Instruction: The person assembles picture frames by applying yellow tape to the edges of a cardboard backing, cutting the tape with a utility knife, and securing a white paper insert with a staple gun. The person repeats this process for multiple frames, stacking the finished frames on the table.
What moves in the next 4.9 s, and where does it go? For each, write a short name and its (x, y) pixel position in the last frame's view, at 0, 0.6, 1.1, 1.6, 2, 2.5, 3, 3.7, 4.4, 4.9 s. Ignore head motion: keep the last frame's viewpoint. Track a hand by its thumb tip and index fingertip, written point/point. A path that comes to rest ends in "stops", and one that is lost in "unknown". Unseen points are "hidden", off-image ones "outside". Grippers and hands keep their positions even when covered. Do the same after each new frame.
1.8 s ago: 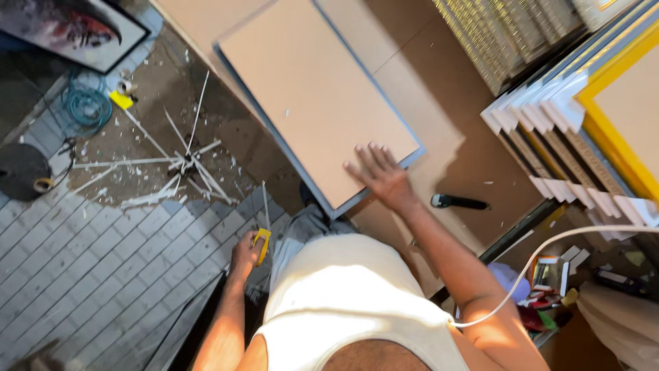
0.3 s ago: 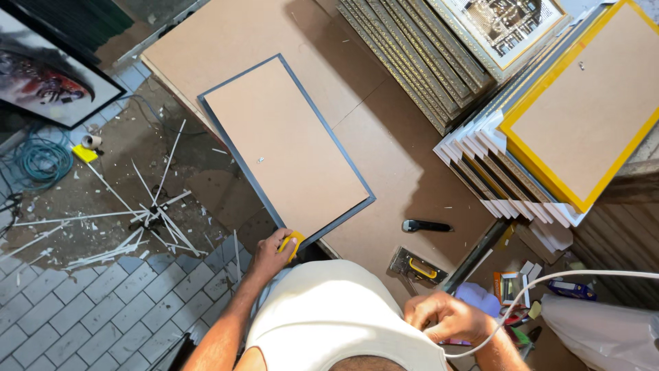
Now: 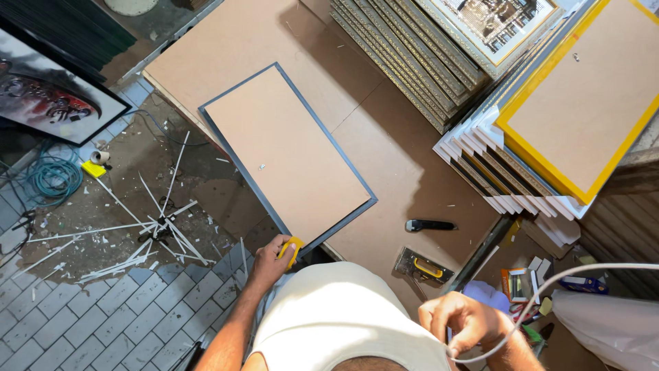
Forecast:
yellow tape roll: (289, 250) (291, 248) (304, 218) (311, 217) (316, 222) (334, 240) (292, 284) (295, 277) (296, 272) (309, 259)
left hand: (293, 245)/(292, 241) (295, 243)/(295, 240) (307, 212)/(306, 207) (315, 211)/(315, 206) (321, 218)/(320, 214) (347, 237)/(343, 226) (303, 280)/(300, 272) (305, 265)/(302, 267) (306, 260)/(301, 266) (318, 247)/(314, 251)
right hand: (453, 358)/(441, 347) (475, 363)/(468, 362) (456, 362)/(457, 350) (445, 369)/(444, 356) (442, 304)/(438, 299) (347, 230)/(354, 225) (382, 218)/(386, 217) (378, 212)/(382, 211) (345, 235)/(344, 216) (423, 205)/(440, 195)

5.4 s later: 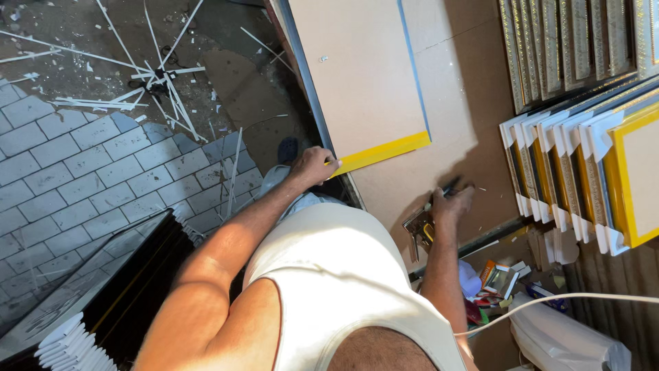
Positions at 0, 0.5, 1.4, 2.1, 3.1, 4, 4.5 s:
grey-edged picture frame with brown backing: (357, 54) (357, 54) (357, 54) (357, 54) (357, 54) (378, 77) (423, 113)
yellow tape roll: (325, 168) (326, 170) (308, 166) (317, 124) (301, 130) (341, 151) (378, 181)
black utility knife: (446, 191) (349, 177) (449, 170) (466, 173) stops
left hand: (342, 163)/(331, 169) (338, 160)/(334, 161) (321, 169)/(313, 156) (341, 165)/(337, 134) (312, 164)/(322, 139) (341, 175)/(352, 163) (376, 194)/(389, 183)
right hand: (438, 189)/(456, 184) (349, 186)/(358, 177) (440, 171)/(456, 171) (365, 157)/(351, 140) (329, 180)/(325, 142) (425, 144)/(429, 146) (362, 214)/(367, 217)

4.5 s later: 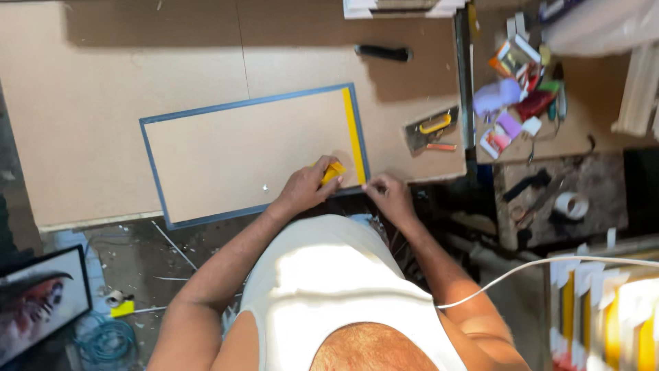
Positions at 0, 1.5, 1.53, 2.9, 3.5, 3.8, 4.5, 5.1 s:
grey-edged picture frame with brown backing: (257, 155) (280, 151) stops
yellow tape roll: (331, 173) (189, 237) (189, 238) (217, 235) (200, 228) (191, 234) (205, 228) (213, 225)
black utility knife: (383, 53) (383, 53) (383, 53) (383, 53) (383, 53) (383, 53) (279, 181) (216, 237)
left hand: (342, 179)/(336, 162) (212, 228)/(208, 225) (212, 228)/(208, 224) (237, 219)/(234, 220) (217, 219)/(214, 219) (206, 226)/(200, 230) (218, 220)/(214, 220) (217, 216)/(220, 218)
right hand: (363, 187)/(368, 182) (408, 182)/(410, 181) (408, 181)/(410, 180) (252, 248)/(238, 220) (404, 160)/(431, 131) (394, 77)/(392, 44) (280, 183)/(282, 172) (229, 244)/(221, 215)

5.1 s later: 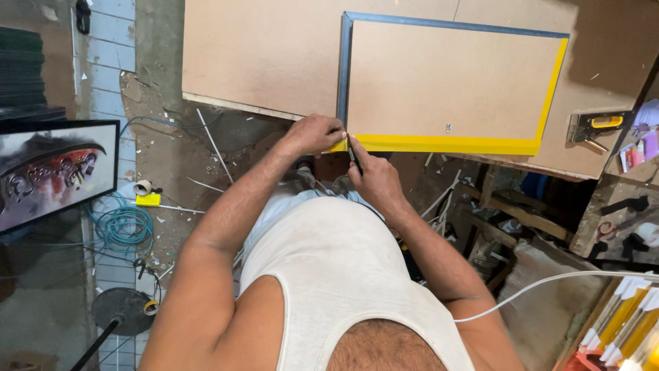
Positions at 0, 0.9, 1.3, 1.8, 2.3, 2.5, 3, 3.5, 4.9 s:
grey-edged picture frame with brown backing: (451, 86) (451, 86) (451, 86) (451, 86) (451, 86) (451, 86) (451, 86) (409, 95) (389, 110)
yellow tape roll: (334, 142) (314, 129) (324, 102) (317, 110) (315, 112) (312, 113) (312, 113) (298, 126) (303, 168)
black utility knife: (355, 157) (388, 70) stops
left hand: (345, 134)/(340, 137) (330, 136)/(316, 112) (347, 140)/(346, 112) (332, 140)/(335, 122) (331, 139)/(334, 120) (330, 140)/(329, 120) (328, 140)/(328, 119) (321, 140)/(305, 116) (314, 163)/(302, 158)
right hand: (351, 167)/(353, 135) (374, 132)/(364, 117) (375, 137)/(359, 125) (509, 139)/(492, 128) (384, 141)/(371, 127) (372, 142)/(356, 125) (517, 142)/(512, 127) (476, 149)/(487, 147) (332, 34)/(337, 31)

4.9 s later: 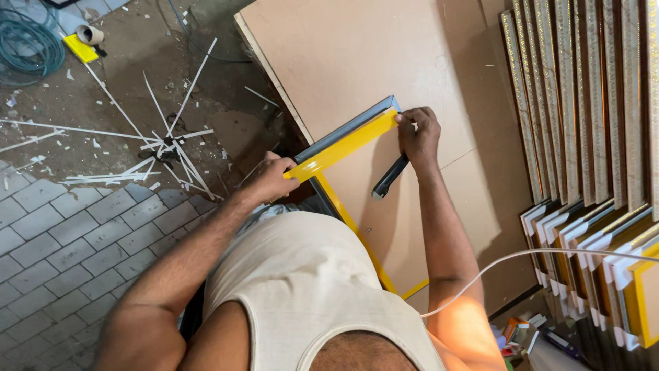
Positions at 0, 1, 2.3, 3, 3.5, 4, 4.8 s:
yellow tape roll: (288, 173) (288, 170) (286, 158) (291, 157) (278, 147) (281, 145) (293, 143)
black utility knife: (391, 175) (391, 175) (333, 173) (319, 182) (383, 179) stops
left hand: (299, 178)/(295, 166) (305, 163)/(302, 166) (301, 160)/(295, 158) (302, 160)/(296, 156) (296, 156)/(285, 136) (307, 155)/(296, 140) (307, 150)/(298, 131)
right hand: (400, 117)/(404, 118) (393, 106)/(397, 113) (327, 183)/(334, 166) (321, 194)/(322, 176) (334, 164)/(331, 153) (362, 122)/(356, 113) (300, 171)/(312, 145)

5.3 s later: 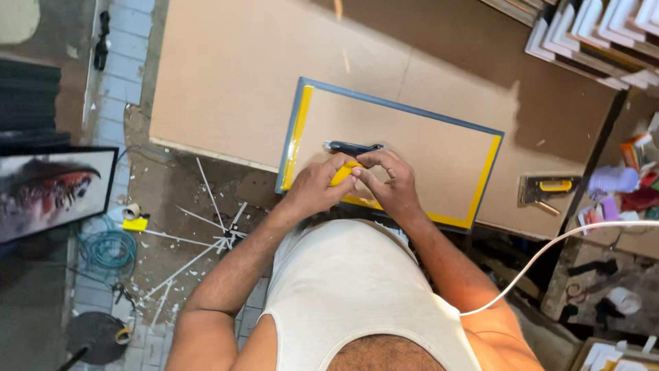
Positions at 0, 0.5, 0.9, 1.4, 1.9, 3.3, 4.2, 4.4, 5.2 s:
yellow tape roll: (345, 173) (352, 127) (344, 104) (348, 104) (354, 103) (306, 88) stops
black utility knife: (353, 148) (353, 148) (353, 148) (353, 148) (353, 148) (353, 148) (353, 148) (361, 158) (311, 119)
left hand: (357, 176)/(356, 164) (367, 136)/(360, 122) (346, 105)/(346, 101) (348, 104)/(348, 101) (353, 104)/(349, 99) (308, 97)/(308, 96) (311, 97)/(309, 90) stops
right hand: (356, 170)/(363, 158) (499, 160)/(501, 163) (495, 146)/(497, 148) (498, 142)/(499, 146) (396, 163)/(430, 129) (451, 145)/(499, 135) (296, 135)/(337, 94) (353, 165)/(367, 145) (306, 122)/(316, 128)

